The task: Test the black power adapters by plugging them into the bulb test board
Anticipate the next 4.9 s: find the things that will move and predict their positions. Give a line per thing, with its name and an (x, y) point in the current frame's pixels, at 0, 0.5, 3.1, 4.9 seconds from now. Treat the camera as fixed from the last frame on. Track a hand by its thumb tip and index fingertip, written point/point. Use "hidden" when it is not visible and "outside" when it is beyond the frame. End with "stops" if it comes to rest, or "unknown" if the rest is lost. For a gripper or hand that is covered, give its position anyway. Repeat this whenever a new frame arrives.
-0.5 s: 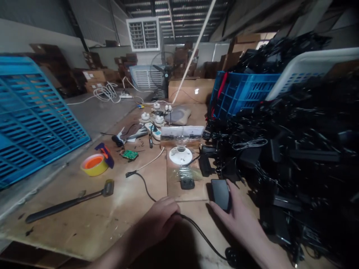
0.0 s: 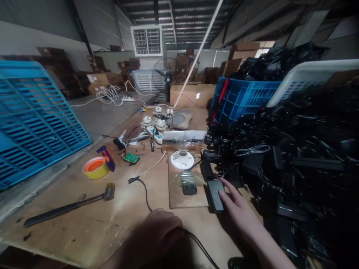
black power adapter: (216, 196) (217, 198) (202, 196) hidden
black test lead with connector: (146, 197) (149, 195) (148, 191) (154, 194)
left hand: (178, 232)/(179, 236) (178, 228)/(178, 234) (173, 224)/(176, 227) (181, 232)/(182, 229)
right hand: (220, 192)/(219, 181) (215, 200)/(219, 182) (193, 202)/(201, 182) unknown

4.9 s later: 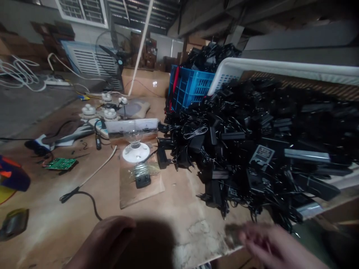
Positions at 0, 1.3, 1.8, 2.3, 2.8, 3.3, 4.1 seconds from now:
black power adapter: hidden (186, 192) (171, 196) (176, 191) (180, 186) (184, 182) (172, 188)
black test lead with connector: (93, 203) (90, 209) (105, 221) (103, 222) (99, 226) (92, 228) (84, 208)
left hand: (131, 232)/(133, 227) (126, 239)/(131, 239) (134, 260)/(145, 259) outside outside outside (127, 227)/(124, 242)

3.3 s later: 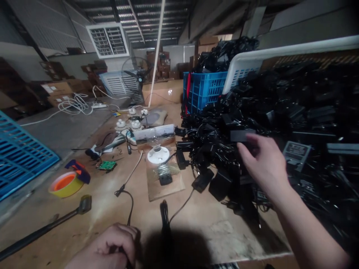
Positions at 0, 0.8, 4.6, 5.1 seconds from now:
black power adapter: (203, 179) (192, 186) hidden hidden
black test lead with connector: (132, 207) (125, 196) hidden (132, 194)
left hand: (135, 265)/outside (155, 214)/(154, 226) unknown
right hand: (235, 149)/(239, 143) (194, 196)/(190, 169) (206, 174)/(202, 176) unknown

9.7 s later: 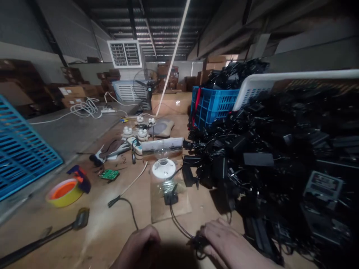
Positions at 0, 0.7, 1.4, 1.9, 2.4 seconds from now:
black power adapter: (221, 200) (217, 209) (220, 208) (217, 207) (201, 192)
left hand: (156, 244)/(153, 253) (156, 230)/(156, 234) (164, 240)/(157, 250) (158, 248)/(159, 258) (159, 241)/(158, 255)
right hand: (211, 245)/(204, 246) (182, 235)/(174, 235) (184, 247)/outside (209, 220)/(212, 196) (197, 200)/(205, 181)

